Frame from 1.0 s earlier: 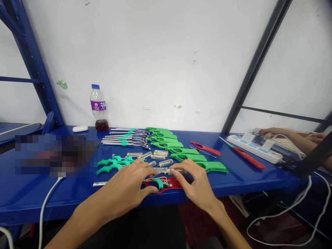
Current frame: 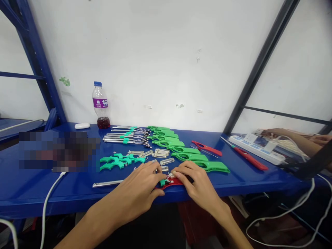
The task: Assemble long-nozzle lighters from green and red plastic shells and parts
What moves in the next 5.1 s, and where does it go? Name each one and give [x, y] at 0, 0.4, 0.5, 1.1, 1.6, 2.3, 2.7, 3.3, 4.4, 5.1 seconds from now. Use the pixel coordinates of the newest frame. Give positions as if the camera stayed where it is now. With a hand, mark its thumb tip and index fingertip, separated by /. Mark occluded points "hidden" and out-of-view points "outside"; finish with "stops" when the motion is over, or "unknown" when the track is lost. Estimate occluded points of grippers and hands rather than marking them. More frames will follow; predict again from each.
red lighter body with long metal nozzle: [162, 183] [162, 184] [162, 184] [162, 183] [162, 182] [162, 182] [163, 182] [163, 176] [156, 176] [154, 176]
red plastic half shell: [207, 147] [207, 147] [207, 147] [207, 147] [207, 147] [207, 147] [207, 147] [207, 147] [176, 170] [166, 175]
left hand: [162, 191]/[167, 185] [159, 190]/[167, 186] [158, 188]/[166, 188] [160, 187]/[166, 187] [159, 187]/[166, 186] [160, 185]/[174, 181] [158, 183]/[170, 185] [157, 177]/[168, 178] [154, 177]/[160, 156] [144, 172]/[148, 173]
right hand: [176, 172]/[171, 175] [174, 174]/[169, 177] [173, 175]/[169, 176] [175, 173]/[170, 172] [175, 171]/[170, 172] [175, 174]/[168, 175] [174, 178]/[166, 172] [236, 151]/[232, 150] [195, 170]/[186, 167] [180, 174]/[172, 170]

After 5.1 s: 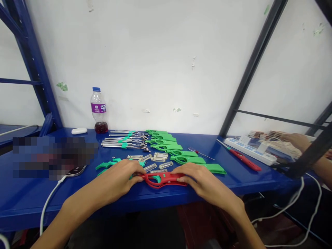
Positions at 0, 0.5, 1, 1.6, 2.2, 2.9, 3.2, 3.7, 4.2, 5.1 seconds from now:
red lighter body with long metal nozzle: [154, 181] [154, 181] [154, 182] [157, 182] [163, 173] [163, 174] [160, 173] [160, 179] [156, 181] [149, 175]
red plastic half shell: [165, 178] [165, 180] [165, 180] [168, 181] [176, 173] [175, 175] [171, 173] [169, 177] [169, 178] [162, 173]
left hand: [144, 176]/[147, 178] [144, 177]/[148, 180] [142, 175]/[142, 186] [145, 177]/[148, 183] [148, 170]/[151, 172] [150, 166]/[153, 169] [145, 166]/[154, 165] [156, 181]/[161, 175] [153, 190]/[161, 175] [151, 182]/[156, 170]
right hand: [179, 178]/[171, 174] [179, 181]/[171, 175] [178, 184]/[172, 178] [169, 187]/[167, 176] [178, 180]/[173, 167] [175, 180]/[169, 169] [171, 177]/[167, 165] [173, 182]/[164, 172] [171, 186]/[167, 173] [214, 145]/[212, 143]

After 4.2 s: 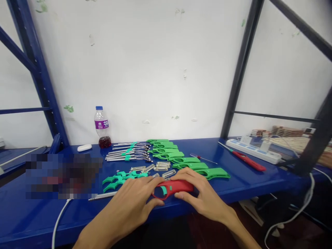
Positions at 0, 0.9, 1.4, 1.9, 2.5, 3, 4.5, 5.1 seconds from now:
red lighter body with long metal nozzle: [160, 191] [153, 185] [127, 161] [125, 169] [124, 175] [128, 213] [136, 199] [135, 200]
red plastic half shell: [172, 187] [166, 182] [139, 156] [139, 163] [141, 170] [147, 232] [151, 206] [151, 207]
small screwdriver with purple-red handle: [199, 157] [199, 157] [199, 157] [194, 157] [183, 148] [153, 165] [160, 165] [154, 168]
left hand: [158, 200]/[165, 185] [155, 193]/[160, 180] [120, 162]/[124, 160] [116, 167]/[124, 165] [124, 174]/[127, 175] [121, 227]/[128, 210] [134, 209]/[137, 198] [135, 208]/[137, 201]
right hand: [174, 194]/[170, 182] [215, 150]/[212, 148] [195, 154]/[192, 154] [196, 157]/[196, 157] [183, 152]/[183, 151] [152, 174]/[152, 171] [161, 173]/[161, 172] [156, 171]/[160, 172]

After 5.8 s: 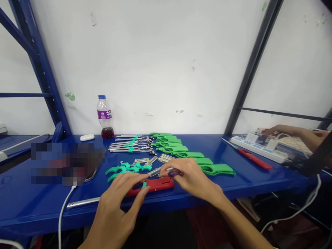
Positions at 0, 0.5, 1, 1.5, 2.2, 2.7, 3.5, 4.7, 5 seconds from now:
red lighter body with long metal nozzle: [142, 187] [162, 184] stops
small screwdriver with purple-red handle: [173, 172] [174, 171] [176, 170] [187, 162] [186, 164] [186, 163] [184, 168] [176, 171] [176, 169]
left hand: [147, 187]/[148, 177] [163, 166]/[162, 174] [167, 164]/[169, 169] [163, 169]/[170, 165] [163, 170]/[170, 166] [168, 174]/[178, 173] [163, 169]/[166, 173] [162, 172]/[165, 174] [161, 169]/[163, 172]
right hand: [172, 171]/[161, 175] [177, 168]/[162, 166] [177, 167]/[166, 165] [169, 166]/[169, 169] [169, 166]/[169, 170] [168, 170]/[174, 170] [170, 165]/[167, 166] [176, 172]/[166, 173] [173, 170]/[166, 170]

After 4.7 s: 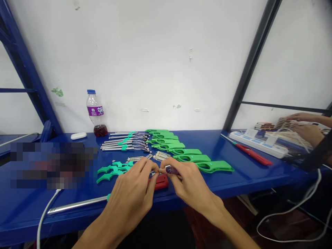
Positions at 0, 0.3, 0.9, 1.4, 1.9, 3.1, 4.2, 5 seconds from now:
red lighter body with long metal nozzle: [157, 183] [157, 183] [145, 186] [139, 186] [140, 188] [141, 190] stops
small screwdriver with purple-red handle: [170, 170] [170, 168] [169, 170] [169, 175] [167, 178] [175, 177] [182, 155] [176, 157]
left hand: [154, 172]/[158, 174] [154, 169]/[157, 172] [149, 179]/[155, 162] [136, 193]/[148, 182] [134, 194]/[148, 184] [137, 198]/[150, 185] stops
right hand: [170, 172]/[158, 173] [167, 169]/[159, 170] [175, 171]/[169, 174] [174, 176]/[171, 179] [167, 177]/[170, 183] [165, 182]/[179, 187] [184, 140]/[188, 163] [177, 137]/[178, 153]

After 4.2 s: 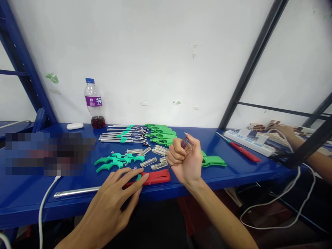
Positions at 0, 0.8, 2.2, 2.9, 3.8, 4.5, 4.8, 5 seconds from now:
small screwdriver with purple-red handle: [182, 147] [176, 149] [173, 154] [173, 154] [173, 153] [176, 152] [175, 154] [176, 152]
right hand: [185, 133]/[187, 155] [179, 130]/[178, 146] [172, 146]/[164, 136] [173, 146]/[163, 140] [172, 147]/[165, 140] [177, 143]/[167, 137] [177, 148]/[162, 141] [169, 149]/[164, 142]

